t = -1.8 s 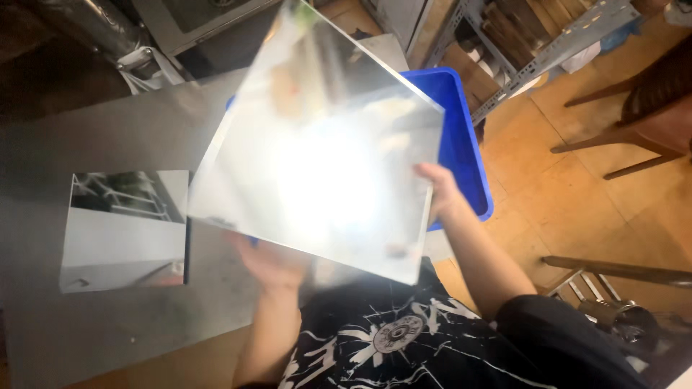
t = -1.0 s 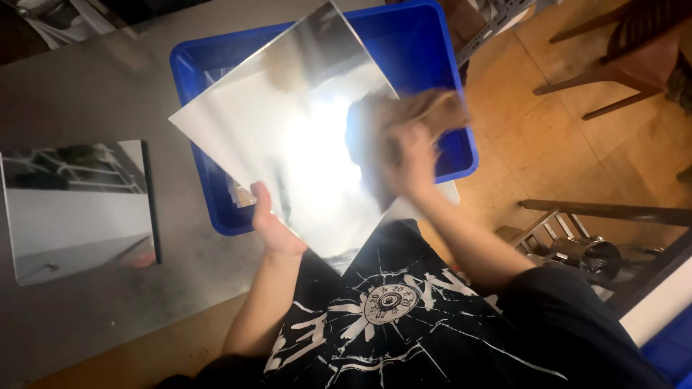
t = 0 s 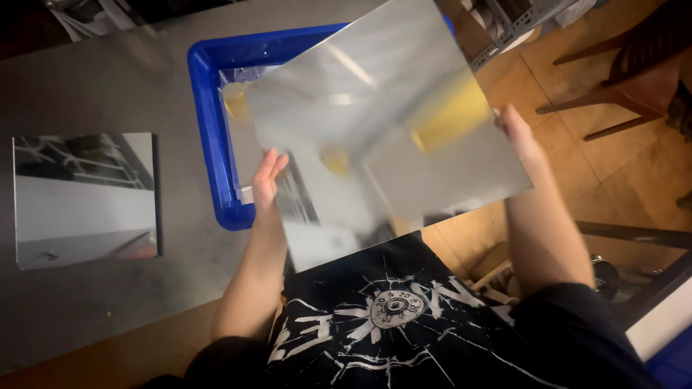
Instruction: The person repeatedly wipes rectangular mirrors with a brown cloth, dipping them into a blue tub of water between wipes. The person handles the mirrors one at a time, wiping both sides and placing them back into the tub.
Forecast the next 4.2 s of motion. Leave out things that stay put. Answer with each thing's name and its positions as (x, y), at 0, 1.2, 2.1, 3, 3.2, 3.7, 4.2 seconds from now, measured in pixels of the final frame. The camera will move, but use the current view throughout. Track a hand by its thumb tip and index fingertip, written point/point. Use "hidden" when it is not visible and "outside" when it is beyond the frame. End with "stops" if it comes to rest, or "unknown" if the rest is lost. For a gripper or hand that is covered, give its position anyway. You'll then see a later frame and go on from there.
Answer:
square mirror with blue backing: (384, 135) (273, 204) (204, 216) (229, 218) (222, 216) (222, 213) (262, 212)
brown cloth: hidden (352, 232) (234, 234) (268, 177) (214, 184) (253, 220) (314, 224)
left hand: (269, 148)/(283, 140) (212, 206)/(242, 211) (196, 218)/(195, 232) (210, 236)/(196, 231) (205, 229)/(195, 221) (201, 224)/(197, 220) (237, 227)/(230, 223)
right hand: (498, 107)/(464, 108) (315, 229)/(304, 208) (228, 253)/(232, 227) (260, 159)/(259, 147) (230, 199)/(231, 184) (254, 244)/(260, 225) (306, 243)/(315, 229)

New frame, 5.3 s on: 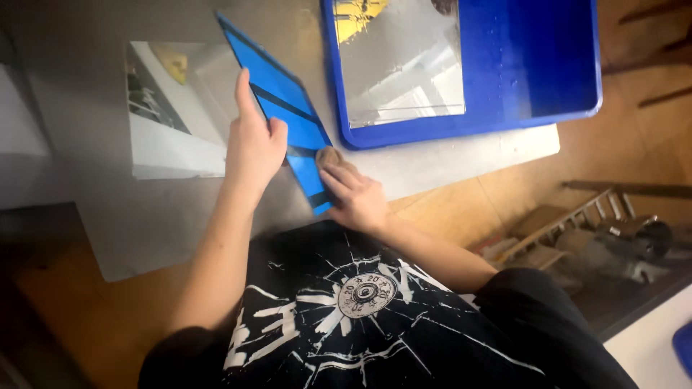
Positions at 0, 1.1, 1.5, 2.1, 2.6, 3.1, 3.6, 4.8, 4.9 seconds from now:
square mirror with blue backing: (287, 121) (305, 147) (289, 157) (258, 154) (210, 156) (214, 132) (241, 132) (193, 186) (189, 182)
brown cloth: (333, 165) (416, 148) (373, 25) (176, 31) (239, 205) (265, 203) (267, 190) (317, 179) (318, 190)
left hand: (272, 118)/(245, 77) (209, 199)/(249, 191) (236, 216)/(262, 195) (211, 212)/(240, 190) (184, 209)/(214, 190) (196, 193)/(219, 175) (238, 210)/(253, 178) (106, 258)/(132, 230) (105, 245)/(129, 218)
right hand: (327, 205)/(320, 169) (389, 92)/(392, 94) (380, 13)/outside (186, 60)/(170, 32) (252, 248)/(237, 225) (289, 249)/(275, 215) (295, 205)/(288, 170) (306, 156)/(304, 147) (302, 159)/(297, 158)

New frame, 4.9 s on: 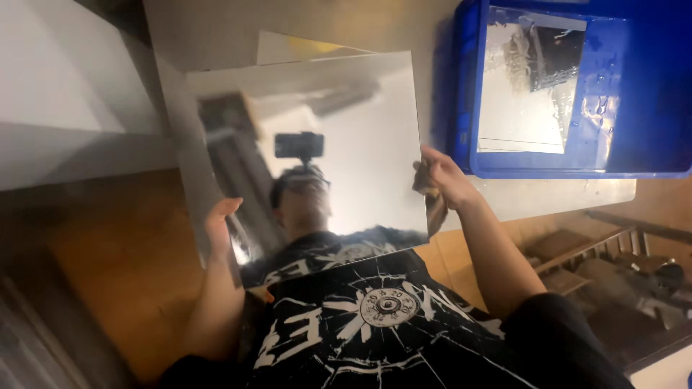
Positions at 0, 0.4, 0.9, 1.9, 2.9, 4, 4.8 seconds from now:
square mirror with blue backing: (314, 164) (340, 169) (343, 115) (340, 103) (337, 101) (256, 125) (256, 125)
brown cloth: (432, 197) (418, 213) (416, 158) (410, 136) (418, 180) (421, 189) (593, 221)
left hand: (232, 208)/(248, 186) (277, 158)/(276, 145) (285, 93)/(277, 102) (293, 85)/(273, 91) (288, 117)/(282, 126) (303, 134)/(285, 122) (604, 209)/(598, 216)
right hand: (427, 164)/(415, 160) (408, 190)/(406, 190) (405, 132)/(409, 123) (397, 116)/(404, 110) (404, 172)/(402, 156) (423, 168)/(413, 162) (598, 236)/(624, 212)

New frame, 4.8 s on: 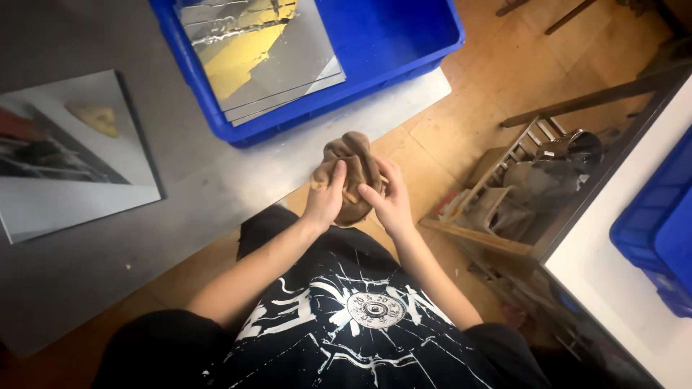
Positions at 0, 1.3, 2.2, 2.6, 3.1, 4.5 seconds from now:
square mirror with blue backing: (263, 45) (263, 45) (189, 84) (206, 85) (219, 86) (310, 38)
brown cloth: (349, 175) (310, 110) (285, 117) (294, 125) (305, 126) (415, 143)
left hand: (347, 162)/(356, 167) (205, 146)/(165, 138) (171, 135)/(147, 137) (170, 137)/(167, 144) (168, 128)/(166, 123) outside
right hand: (357, 188)/(370, 155) (310, 96)/(305, 93) (283, 107)/(278, 107) (291, 111)/(286, 112) (305, 116)/(297, 112) (431, 120)/(396, 125)

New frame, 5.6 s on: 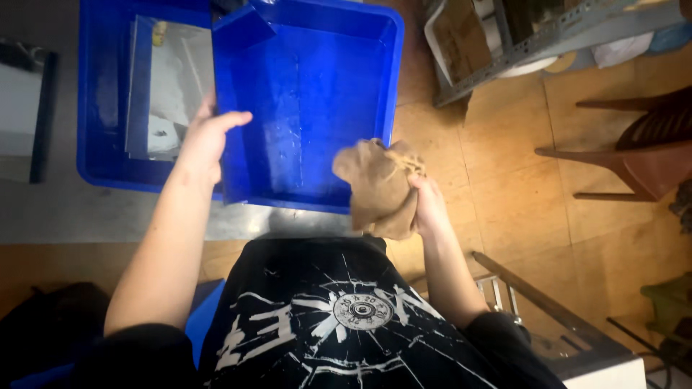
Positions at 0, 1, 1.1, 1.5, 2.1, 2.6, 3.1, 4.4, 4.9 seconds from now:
square mirror with blue backing: (238, 108) (310, 119) (299, 117) (291, 134) (238, 110) (187, 135) (244, 153) (65, 109) (36, 114)
brown cloth: (381, 187) (380, 49) (341, 57) (310, 15) outside (304, 29) (328, 61) (168, 117) (199, 172)
left hand: (242, 117)/(234, 80) (284, 166)/(292, 142) (286, 168)/(289, 140) (290, 199)/(282, 162) (233, 188)/(226, 143) (157, 211)/(157, 173) (142, 159)/(180, 146) outside/(60, 128) outside
right hand: (409, 174)/(398, 165) (349, 71)/(381, 35) (328, 81)/(353, 38) (266, 20)/outside (311, 4)/outside (288, 44)/(300, 29) (307, 66)/(316, 45) (156, 140)/(157, 127) (188, 217)/(198, 201)

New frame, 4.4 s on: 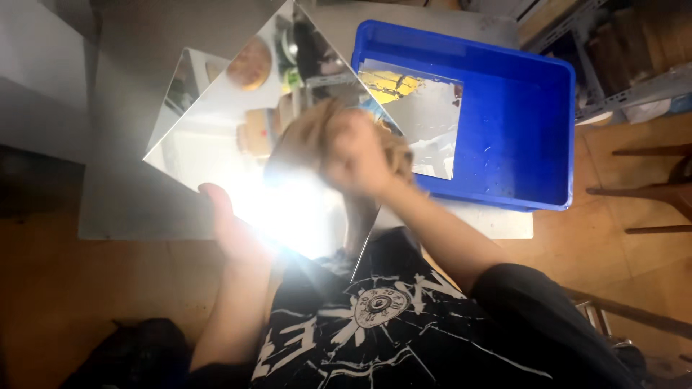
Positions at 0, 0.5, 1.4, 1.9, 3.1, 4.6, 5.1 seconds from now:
square mirror with blue backing: (279, 146) (263, 151) (258, 120) (304, 148) (361, 160) (318, 175) (333, 160)
brown cloth: (344, 146) (356, 194) (324, 216) (325, 129) hidden (318, 109) (342, 206)
left hand: (204, 187)/(272, 162) (182, 193)/(214, 159) (175, 174)/(208, 133) (226, 202)/(263, 168) (259, 140)/(273, 139) (307, 139)/(301, 142) (300, 136)/(293, 150)
right hand: (331, 167)/(336, 155) (348, 236)/(359, 220) (330, 268)/(337, 255) (322, 159)/(323, 144) (431, 164)/(421, 159) (319, 110)/(322, 92) (319, 240)/(325, 220)

